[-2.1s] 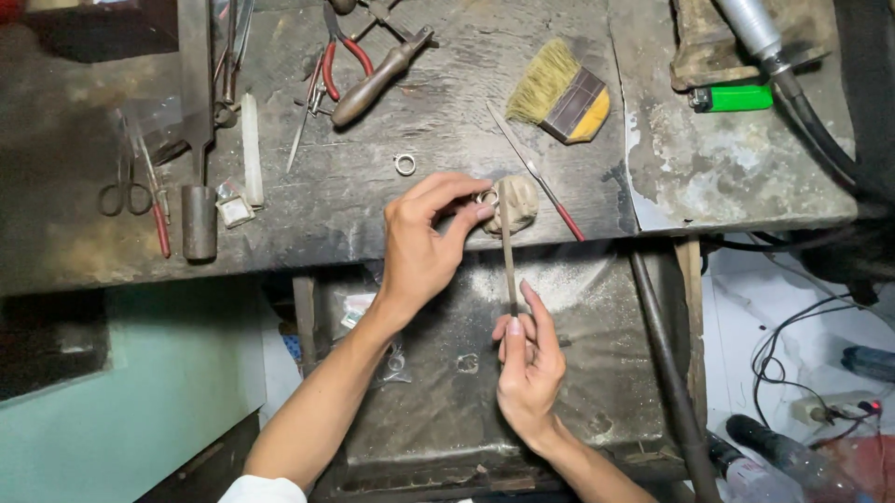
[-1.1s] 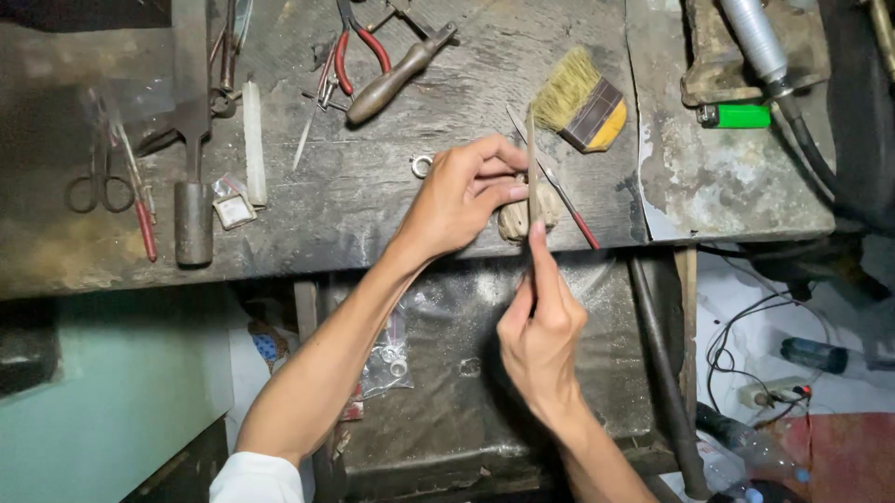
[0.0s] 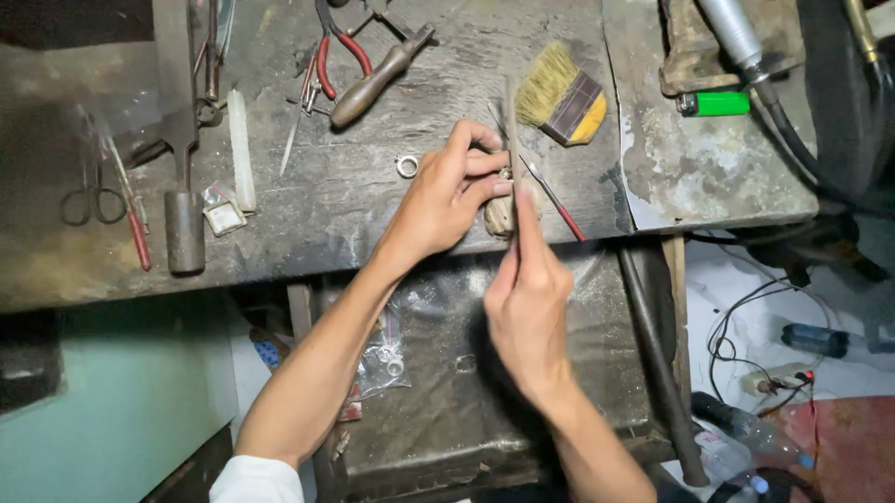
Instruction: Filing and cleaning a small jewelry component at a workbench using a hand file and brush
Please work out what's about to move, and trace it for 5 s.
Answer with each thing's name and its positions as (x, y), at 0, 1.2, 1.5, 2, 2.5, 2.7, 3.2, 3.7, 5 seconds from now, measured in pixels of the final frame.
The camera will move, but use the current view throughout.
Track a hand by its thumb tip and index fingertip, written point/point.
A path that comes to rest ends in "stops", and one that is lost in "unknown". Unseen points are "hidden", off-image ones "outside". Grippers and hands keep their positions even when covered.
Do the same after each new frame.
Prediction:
metal hand file: (515, 168) (513, 179) (506, 252) (508, 257) (514, 251) (509, 167) (506, 171) (517, 182) (521, 221)
right hand: (525, 251)/(521, 193) (519, 255)/(515, 211) (499, 325)/(505, 285) (501, 326)/(508, 282) (512, 316)/(521, 280) (531, 246)/(513, 182) (527, 233)/(510, 182) (534, 250)/(520, 200) (535, 286)/(526, 248)

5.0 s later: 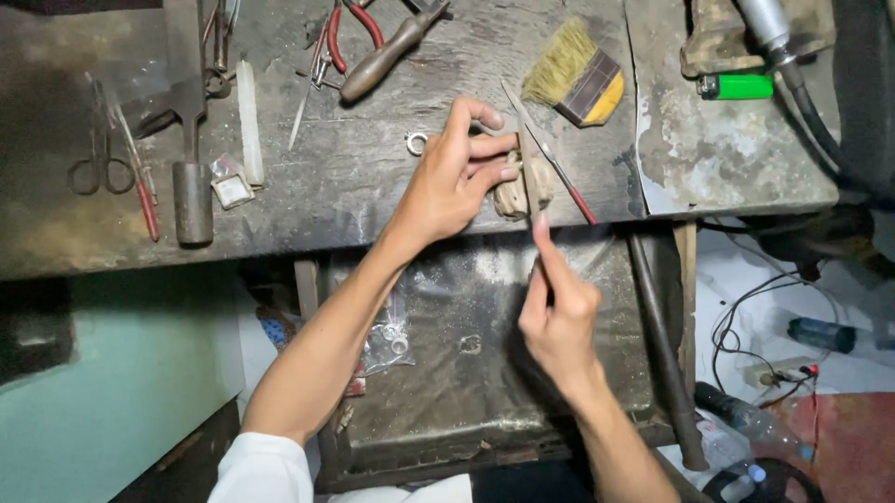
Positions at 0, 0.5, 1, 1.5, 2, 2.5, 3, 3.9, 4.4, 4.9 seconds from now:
metal hand file: (533, 200) (598, 201) (572, 203) (588, 221) (606, 171) stops
silver ring: (513, 158) (529, 264) (533, 291) (518, 260) (394, 187) (394, 187) (394, 187) hidden hidden (460, 156)
left hand: (515, 169)/(496, 129) (532, 274)/(511, 243) (536, 298)/(513, 274) (515, 262)/(502, 240) (500, 299)/(475, 314) (515, 376)/(526, 387) (534, 385)/(505, 374) (455, 177)/(448, 178) (469, 167)/(458, 171) (475, 174)/(461, 175)
right hand: (544, 267)/(537, 227) (553, 260)/(535, 274) (533, 283)/(533, 292) (552, 268)/(557, 239) (636, 228)/(642, 209) (524, 334)/(514, 317) (513, 360)/(443, 337) outside outside outside

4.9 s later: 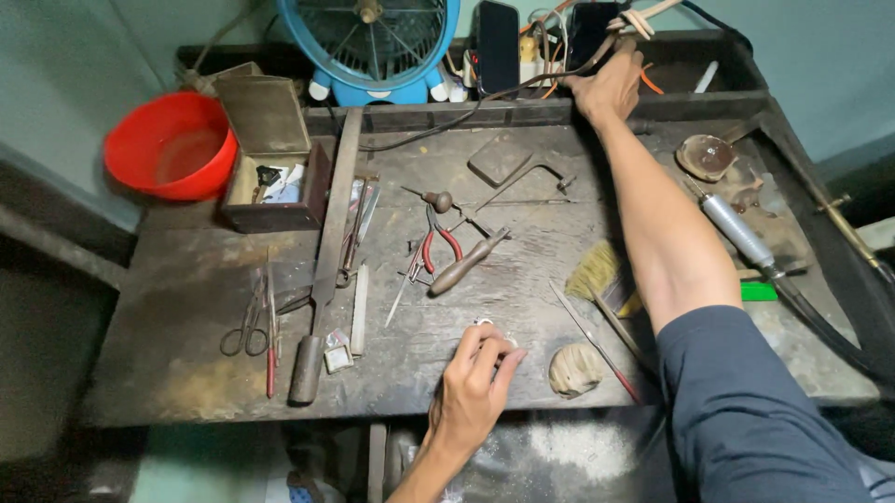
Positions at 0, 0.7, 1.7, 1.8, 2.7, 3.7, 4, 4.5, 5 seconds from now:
silver ring: (510, 344) (502, 338) (501, 337) (500, 344) (544, 444) (566, 438) (578, 439) (585, 440) (576, 440)
left hand: (520, 354)/(509, 354) (515, 350)/(504, 351) (509, 351)/(501, 341) (510, 354)/(501, 343) (549, 440)/(536, 406) (552, 435)/(545, 405) (564, 430)/(566, 410) (568, 430)/(577, 414) (574, 445)/(569, 414)
right hand: (559, 80)/(616, 47) (567, 55)/(605, 44) (633, 35)/(646, 42) (655, 49)/(665, 54) (554, 456)/(549, 440) (567, 439)/(572, 429) (573, 436)/(575, 430) (571, 433)/(577, 439) (569, 431)/(577, 441)

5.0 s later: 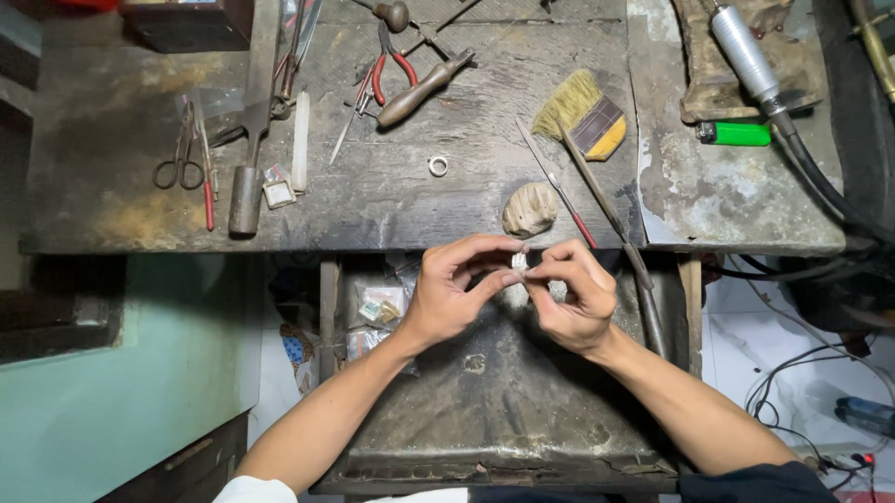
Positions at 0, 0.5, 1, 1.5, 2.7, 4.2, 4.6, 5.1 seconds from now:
left hand: (522, 273)/(521, 245) (517, 274)/(507, 222) (514, 273)/(499, 215) (514, 275)/(500, 220) (516, 276)/(514, 256) (518, 277)/(505, 274) (514, 272)/(500, 262) (517, 273)/(505, 265)
right hand: (522, 265)/(528, 273) (519, 267)/(534, 246) (517, 266)/(526, 247) (517, 268)/(522, 250) (526, 265)/(527, 258) (519, 270)/(514, 256) (517, 268)/(512, 254) (522, 268)/(523, 257)

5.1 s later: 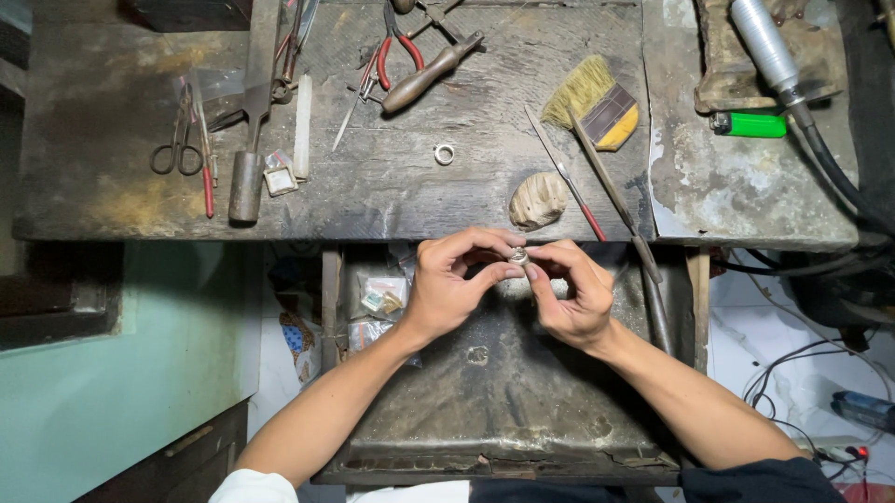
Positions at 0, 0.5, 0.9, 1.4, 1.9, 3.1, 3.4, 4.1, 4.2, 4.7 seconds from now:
metal hand file: (613, 194) (613, 194) (613, 194) (613, 194) (614, 193) (588, 266) (576, 266) (562, 209) stops
silver ring: (517, 256) (524, 257) (524, 257) (526, 253) (497, 230) (554, 208) stops
left hand: (525, 265)/(512, 257) (520, 257)/(522, 249) (531, 267)/(528, 246) (534, 262)/(534, 250) (511, 238)/(509, 218) (555, 214)/(550, 195) (555, 212)/(550, 194) (557, 209)/(550, 203) stops
right hand: (529, 260)/(530, 250) (529, 260)/(527, 247) (522, 263)/(525, 259) (524, 286)/(519, 266) (620, 231)/(634, 216) (590, 307)/(595, 281) (584, 302)/(584, 280) (580, 246)/(572, 222) stops

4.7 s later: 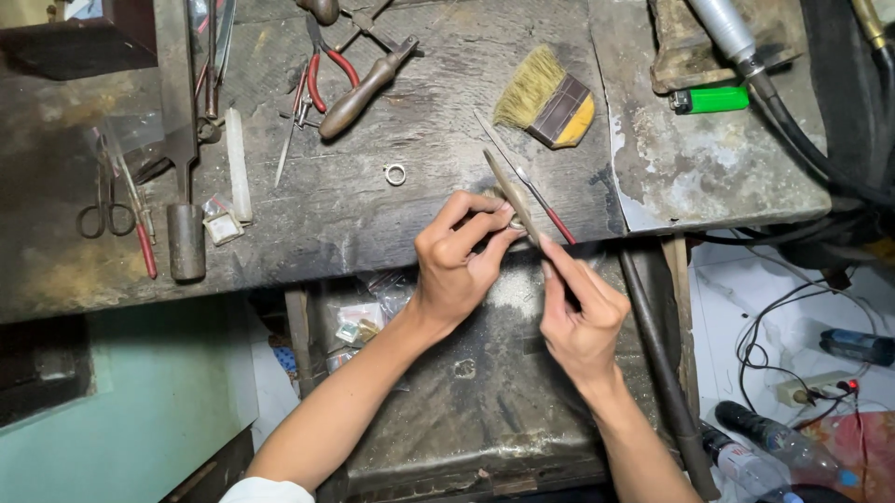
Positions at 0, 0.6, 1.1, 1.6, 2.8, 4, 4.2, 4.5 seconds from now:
metal hand file: (527, 222) (536, 243) (528, 224) (522, 206) (521, 207) (529, 207) (536, 230) (530, 209)

